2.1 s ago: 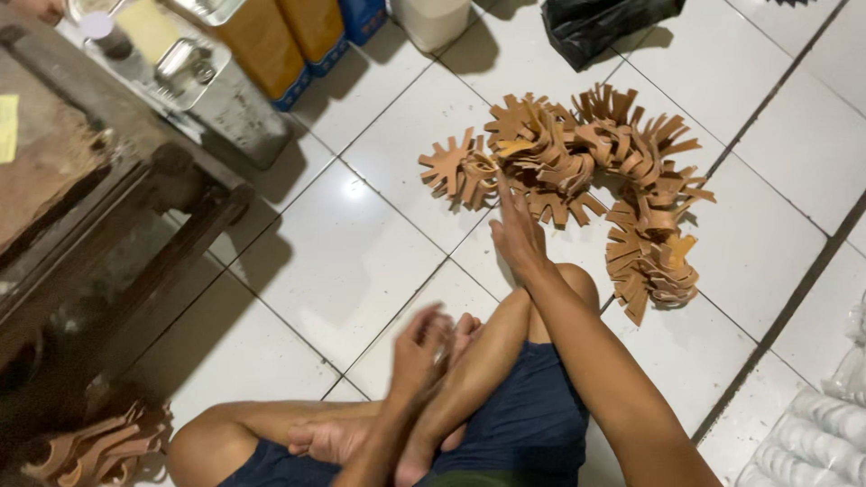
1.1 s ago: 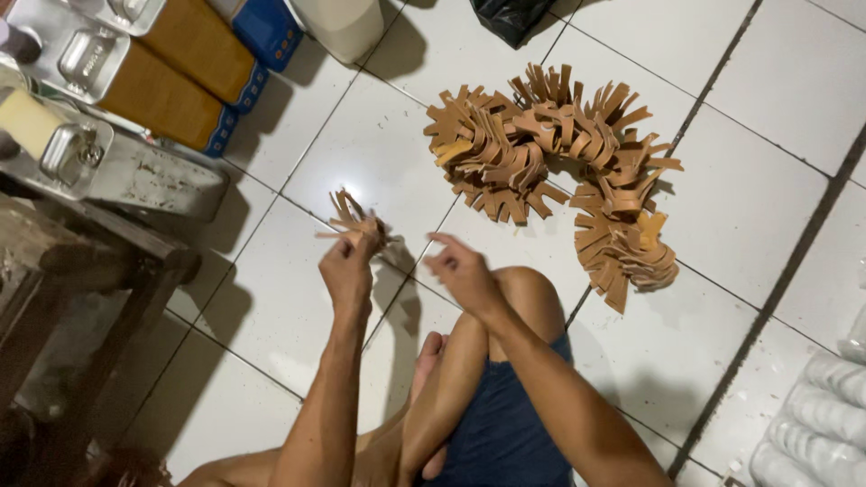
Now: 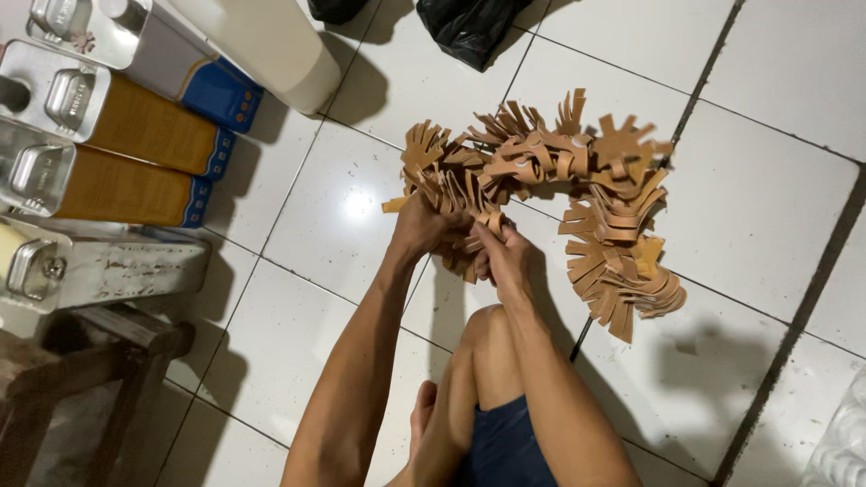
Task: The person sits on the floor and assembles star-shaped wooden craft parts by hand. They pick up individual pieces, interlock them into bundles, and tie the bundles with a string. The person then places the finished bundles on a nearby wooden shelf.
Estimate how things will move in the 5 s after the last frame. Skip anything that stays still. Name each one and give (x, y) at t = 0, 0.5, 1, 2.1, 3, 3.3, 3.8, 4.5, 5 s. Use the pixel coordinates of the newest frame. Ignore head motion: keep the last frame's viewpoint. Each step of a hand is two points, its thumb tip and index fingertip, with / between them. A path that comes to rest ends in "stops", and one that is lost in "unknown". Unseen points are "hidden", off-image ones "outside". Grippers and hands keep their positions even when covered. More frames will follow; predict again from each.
bundle of tan star-shaped pieces: (453, 192) (389, 266) (350, 364) (332, 404) (337, 398) (332, 405) (332, 406) (318, 409) (302, 402)
bundle of tan star-shaped pieces: hidden hidden hidden hidden hidden hidden hidden (375, 363) (402, 298)
left hand: (463, 214)/(456, 204) (380, 297)/(375, 298) (333, 402)/(348, 400) (264, 381)/(284, 406) (313, 382)/(307, 405) (331, 383)/(317, 402) (329, 383)/(322, 389) (306, 406)/(297, 391) (303, 405)/(297, 401)
right hand: (479, 223)/(477, 233) (429, 308)/(430, 320) (379, 397)/(377, 390) (325, 366)/(332, 385) (364, 365)/(371, 372) (346, 380)/(352, 387) (338, 387)/(346, 393) (353, 362)/(359, 374) (336, 403)/(341, 399)

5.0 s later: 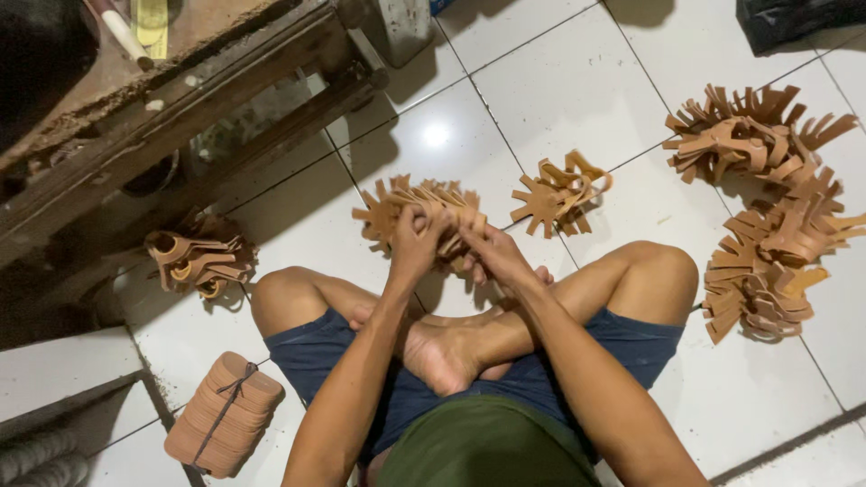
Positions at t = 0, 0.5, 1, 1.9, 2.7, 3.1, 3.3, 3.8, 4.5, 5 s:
bundle of tan star-shaped pieces: (426, 219) (428, 232) (430, 237) (415, 222) (376, 213) (374, 205) (358, 203) (325, 188) (312, 186) (289, 185)
left hand: (442, 217)/(429, 214) (416, 228)/(418, 235) (429, 246)/(428, 250) (412, 260)/(432, 267) (385, 256)/(385, 238) (351, 266)/(359, 253) (354, 247)/(367, 240) (313, 215)/(327, 210) (298, 215)/(306, 207) (283, 216)/(292, 208)
right hand: (468, 234)/(463, 237) (462, 245)/(459, 251) (462, 245)/(456, 257) (423, 268)/(416, 261) (379, 243)/(381, 219) (385, 239)/(390, 239) (366, 243)/(375, 243) (322, 220)/(329, 207) (330, 224)/(305, 170) (300, 223)/(275, 169)

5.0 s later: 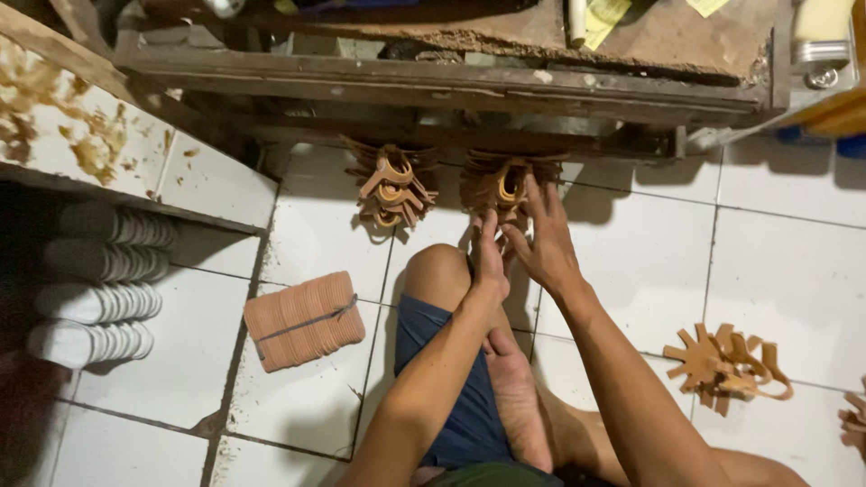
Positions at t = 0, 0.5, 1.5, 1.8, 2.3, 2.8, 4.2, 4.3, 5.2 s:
bundle of tan star-shaped pieces: (507, 185) (510, 186) (558, 192) (546, 195) stops
bundle of tan star-shaped pieces: (727, 365) (727, 365) (727, 365) (727, 365) (727, 365) (727, 365) (771, 363) (790, 368) (833, 398)
small stack of folded tan pieces: (394, 188) (394, 188) (394, 188) (394, 188) (392, 182) (369, 194) (463, 238) stops
left hand: (489, 210)/(490, 203) (506, 218)/(474, 208) (561, 178)/(527, 176) (532, 191)/(493, 163) (424, 228)/(393, 168) (382, 196)/(358, 179) (766, 375)/(764, 381) (768, 384)/(769, 388) (831, 361)/outside
right hand: (505, 230)/(529, 175) (633, 357)/(661, 333) (640, 377)/(654, 358) (635, 371)/(649, 352) (627, 365)/(638, 347) (633, 368)/(641, 351) (765, 396)/(772, 394) (779, 412)/(789, 406) (808, 447)/(797, 427)

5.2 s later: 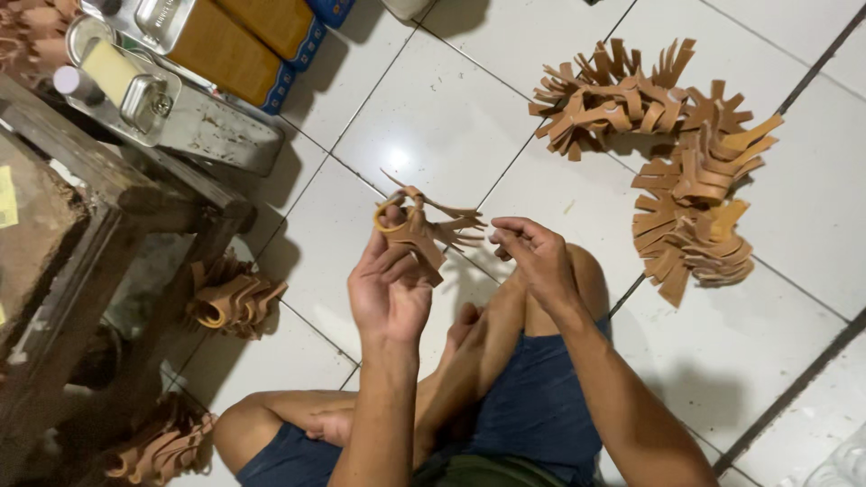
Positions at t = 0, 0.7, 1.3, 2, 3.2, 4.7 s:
bundle of tan star-shaped pieces: (424, 227) (460, 147) (487, 164) (490, 168) (440, 236) (431, 270)
bunch of tan fringed cutouts: (609, 103) (609, 103) (599, 107) (580, 105) stops
left hand: (375, 226)/(388, 208) (488, 154)/(492, 156) (510, 174)/(514, 177) (517, 179)/(514, 183) (468, 264)/(455, 251) (443, 292)/(453, 288)
right hand: (502, 233)/(493, 223) (631, 174)/(647, 154) (628, 120)/(629, 121) (672, 106)/(675, 106) (509, 251)/(505, 253) (460, 297)/(477, 303)

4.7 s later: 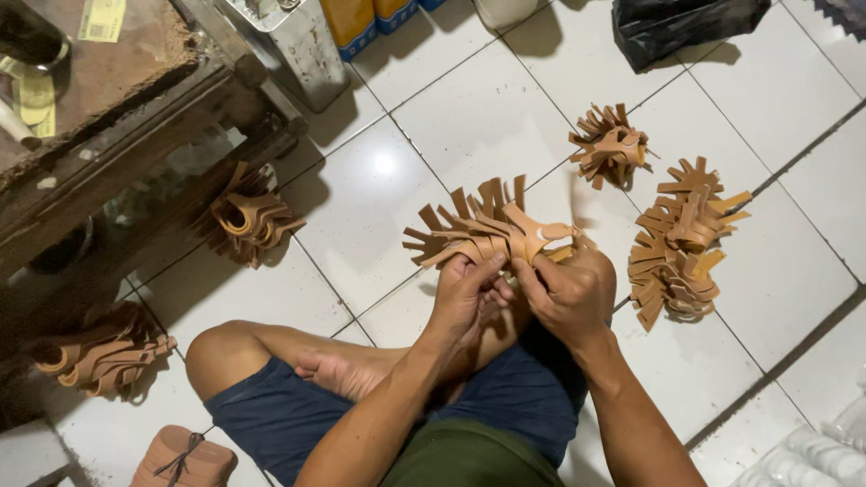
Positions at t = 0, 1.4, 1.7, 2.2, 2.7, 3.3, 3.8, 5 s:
bundle of tan star-shaped pieces: (490, 233) (436, 255) (441, 255) (435, 254) (425, 245) (447, 241) (428, 254) (312, 275)
bunch of tan fringed cutouts: (610, 146) (609, 149) (612, 150) (600, 155) (544, 193) hidden hidden hidden
left hand: (497, 254)/(503, 254) (455, 264)/(452, 266) (460, 260)/(457, 265) (455, 258)/(453, 261) (463, 242)/(463, 257) (452, 251)/(455, 255) (395, 275)/(433, 269) (238, 314)/(254, 289)
right hand: (516, 260)/(528, 269) (641, 157)/(645, 150) (637, 159)/(642, 153) (612, 163)/(614, 155) (544, 180)/(556, 174) (467, 261)/(462, 253) (476, 278)/(465, 282) (296, 337)/(286, 316)

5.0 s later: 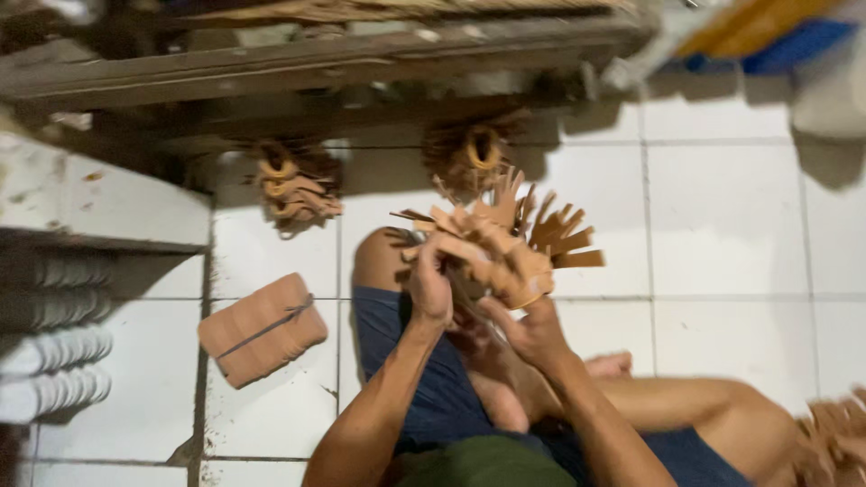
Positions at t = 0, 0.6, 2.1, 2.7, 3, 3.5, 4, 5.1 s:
bundle of tan star-shaped pieces: (501, 243) (403, 170) (382, 177) stops
pile of tan and yellow star-shaped pieces: (832, 440) (832, 440) (832, 440) (832, 440) (832, 440) (807, 449) (783, 438) (796, 390)
left hand: (427, 235)/(447, 221) (376, 173)/(397, 160) (389, 219)/(399, 213) (653, 320)/(658, 319) (771, 409)/(764, 403) outside (822, 442)/(822, 435) (847, 438)/(834, 429)
right hand: (490, 297)/(491, 273) (394, 216)/(414, 208) (545, 287)/(547, 268) outside outside outside outside/(749, 485) (792, 467)/(783, 451)

